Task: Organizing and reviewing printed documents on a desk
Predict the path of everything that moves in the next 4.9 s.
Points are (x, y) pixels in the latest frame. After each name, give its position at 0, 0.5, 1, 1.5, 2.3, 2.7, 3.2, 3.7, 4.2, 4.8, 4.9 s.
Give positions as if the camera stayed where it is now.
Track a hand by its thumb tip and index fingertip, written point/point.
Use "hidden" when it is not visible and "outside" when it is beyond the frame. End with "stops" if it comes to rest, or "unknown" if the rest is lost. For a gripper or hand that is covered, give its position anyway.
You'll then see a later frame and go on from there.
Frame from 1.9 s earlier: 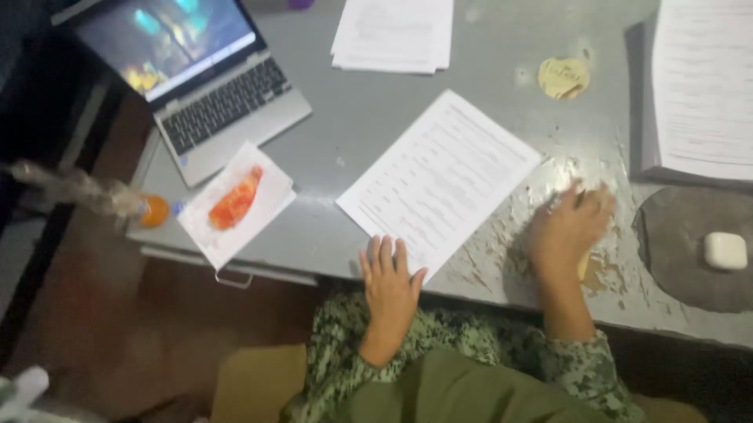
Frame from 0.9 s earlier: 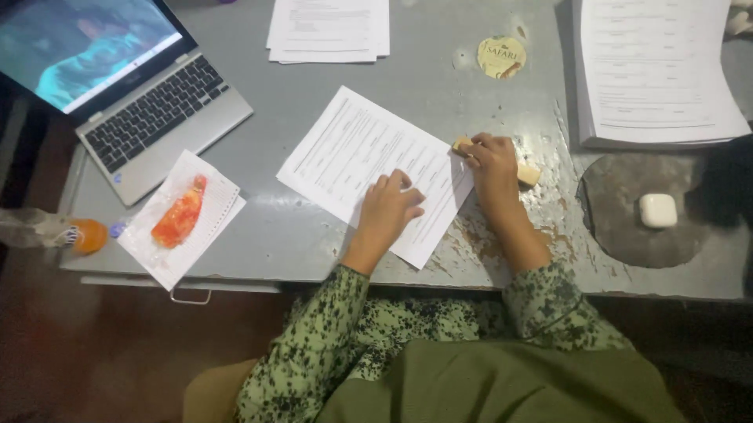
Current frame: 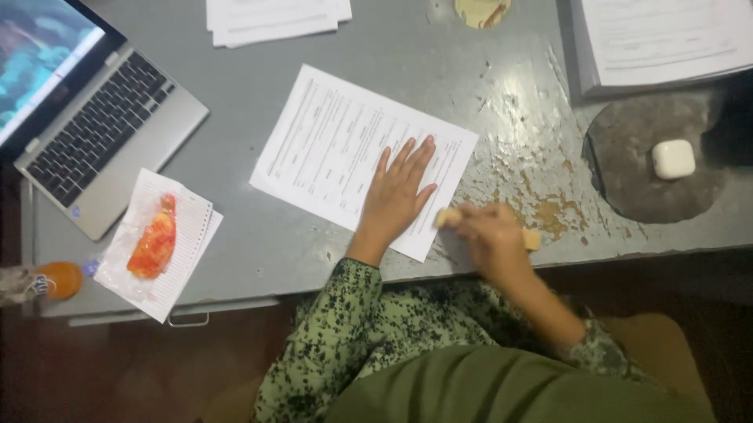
folded printed paper booklet: (364, 161) (394, 206) (369, 221) (340, 195) (359, 214) (327, 255) (538, 130) outside outside stops
flat wooden block: (487, 228) (525, 146) (429, 221) (468, 174) (475, 99) (471, 97) (471, 97) (471, 97) (471, 97) (551, 56) (550, 57)
left hand: (438, 187)/(435, 146) (448, 265)/(451, 249) (431, 294)/(426, 264) (411, 261)/(387, 230) (442, 288)/(399, 224) (360, 306)/(370, 267) (411, 278)/(394, 245) (413, 275)/(396, 239) (410, 271)/(391, 234) (353, 55)/(319, 28) (351, 40)/(311, 8)
right hand: (455, 217)/(452, 220) (495, 131)/(495, 118) (402, 211)/(392, 209) (445, 167)/(435, 152) (450, 99)/(448, 83) (499, 215)/(469, 264) (620, 154)/(615, 142) (698, 14)/(741, 4) (660, 25)/(742, 12) (509, 54)/(501, 41) (493, 69)/(482, 54)

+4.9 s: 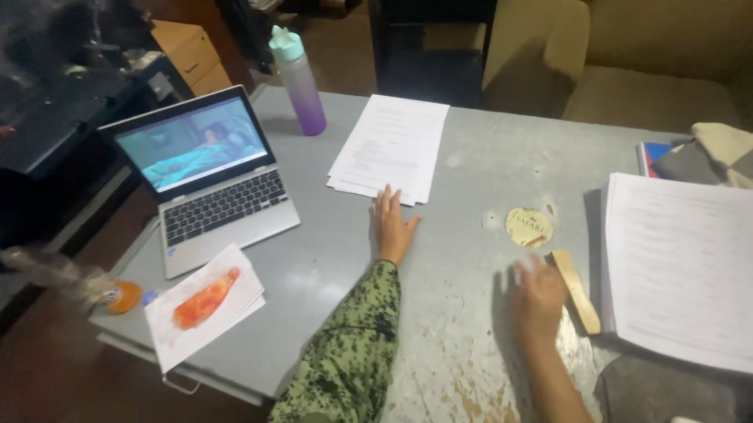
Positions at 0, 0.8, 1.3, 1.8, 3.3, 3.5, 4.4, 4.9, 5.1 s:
large folded printed sheet: (391, 148) (384, 143) (403, 270) (415, 408) (393, 380) (392, 389) (511, 240) (503, 249) (497, 260)
large folded printed sheet: hidden hidden hidden hidden hidden hidden (422, 400) (432, 375) (431, 385)
left hand: (420, 217)/(400, 189) (402, 192)/(402, 176) (304, 300)/(306, 292) outside/(377, 422) (316, 414)/outside (319, 419)/outside outside (472, 313)/(475, 284) (453, 299)/(470, 290)
right hand: (525, 279)/(518, 264) (493, 273)/(492, 263) (523, 269)/(527, 251) (491, 301)/(497, 287) outside/(442, 416) outside (605, 273)/(620, 264) (600, 278)/(605, 276) (602, 286)/(602, 276)

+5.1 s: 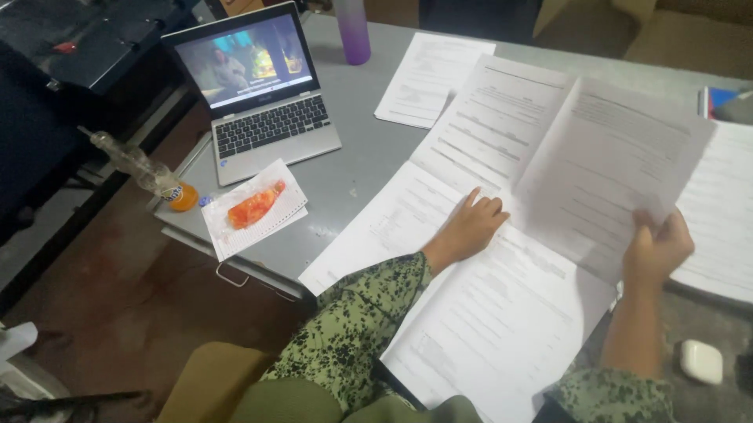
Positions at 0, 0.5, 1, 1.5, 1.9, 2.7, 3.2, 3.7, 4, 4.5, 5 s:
large folded printed sheet: (547, 165) (536, 161) (428, 240) (388, 273) (432, 286) (425, 259) (441, 260) (449, 270) (486, 256) (510, 269) (491, 267)
large folded printed sheet: (459, 294) (451, 292) (341, 383) (303, 403) (289, 402) outside outside (256, 408) (268, 404) (330, 396) (348, 397)
left hand: (488, 221)/(506, 214) (496, 251)/(479, 230) (245, 382)/(256, 382) (192, 399)/(217, 397) (210, 379)/(228, 377) (204, 401)/(220, 402) (167, 422)/(191, 416) (184, 396)/(204, 399) (195, 388)/(211, 387) (213, 390)/(234, 379) (226, 385)/(243, 370)
right hand: (640, 217)/(642, 207) (645, 214)/(653, 205) (608, 250)/(606, 242) (577, 382)/(550, 333) (548, 376)/(521, 384) (505, 271)/(542, 224) (420, 249)/(423, 206) (438, 338)/(414, 299) (480, 316)/(485, 306) (508, 362)/(592, 373) (519, 352)/(514, 330)

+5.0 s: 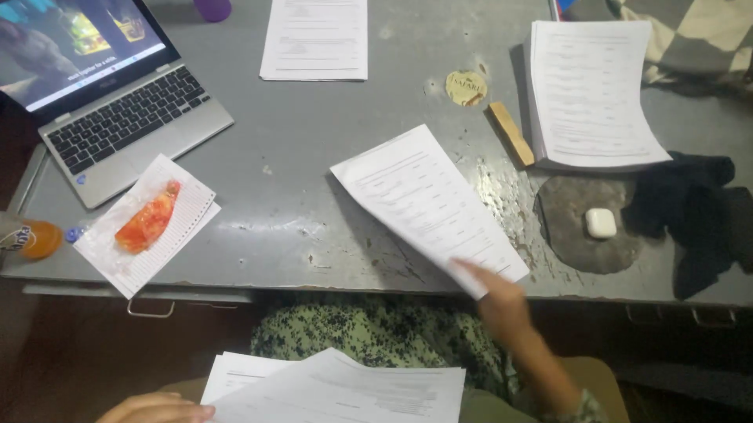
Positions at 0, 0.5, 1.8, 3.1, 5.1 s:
large folded printed sheet: (426, 211) (519, 132) (431, 67) stops
large folded printed sheet: (335, 390) (330, 396) (385, 244) (381, 219) (359, 177)
left hand: outside/(207, 421) outside/(212, 409) (320, 182)/(313, 134) (338, 294)/(349, 301) (408, 252)/(414, 229)
right hand: (472, 279)/(463, 261) (603, 160)/(598, 169) (485, 233)/(493, 220) (387, 308)/(372, 283) outside

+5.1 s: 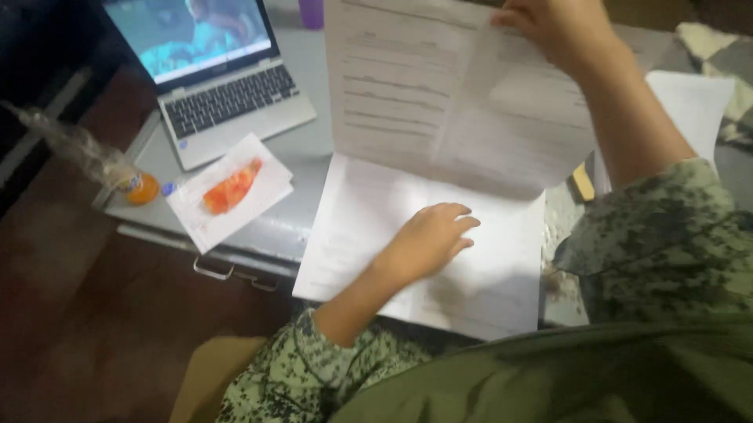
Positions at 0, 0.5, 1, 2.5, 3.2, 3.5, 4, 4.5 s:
large folded printed sheet: (435, 170) (441, 144) (438, 144) (446, 137) (446, 184) (435, 214) (435, 193) (442, 192)
left hand: (471, 246)/(479, 227) (453, 126)/(469, 136) (434, 144)/(441, 135) (457, 153)/(447, 125) (425, 242)/(424, 228) (440, 320)/(430, 283) (442, 302)/(429, 266) (440, 297)/(431, 268)
right hand: (494, 14)/(507, 14) (486, 1)/outside (445, 119)/(427, 113) (475, 49)/(481, 36) (468, 223)/(447, 199) (458, 273)/(442, 258) (457, 260)/(445, 250) (458, 264)/(452, 256)

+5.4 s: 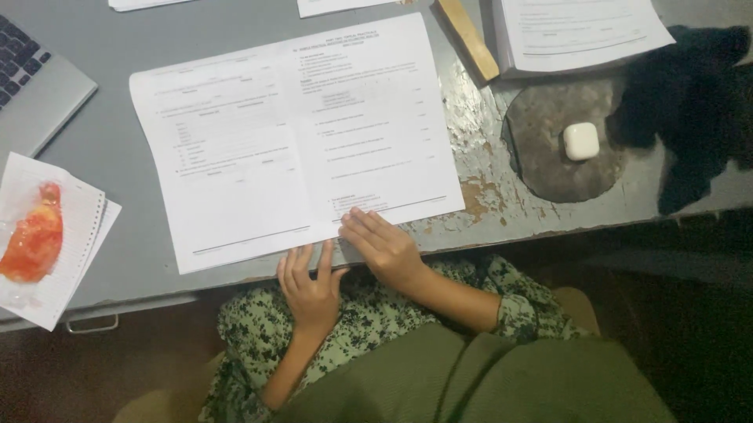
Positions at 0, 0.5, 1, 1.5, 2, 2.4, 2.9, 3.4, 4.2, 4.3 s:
large folded printed sheet: (298, 141) (296, 142) (301, 144) (297, 145) (299, 143) (300, 146) (287, 189) (299, 200) (317, 194) (314, 193)
left hand: (348, 268)/(327, 243) (347, 269)/(327, 244) (348, 268)/(329, 244) (347, 268)/(328, 244) (348, 266)/(329, 242) (344, 271)/(317, 260) (291, 277)/(303, 279) (259, 253)/(256, 257) (217, 193)/(211, 186) (216, 194)/(210, 187)
right hand: (352, 236)/(340, 230) (352, 237)/(340, 231) (340, 242)/(334, 237) (341, 242)/(336, 236) (339, 241)/(335, 237) (334, 244)/(332, 240) (317, 296)/(309, 285) (327, 286)/(303, 261) (311, 267)/(272, 188) (312, 267)/(272, 188)

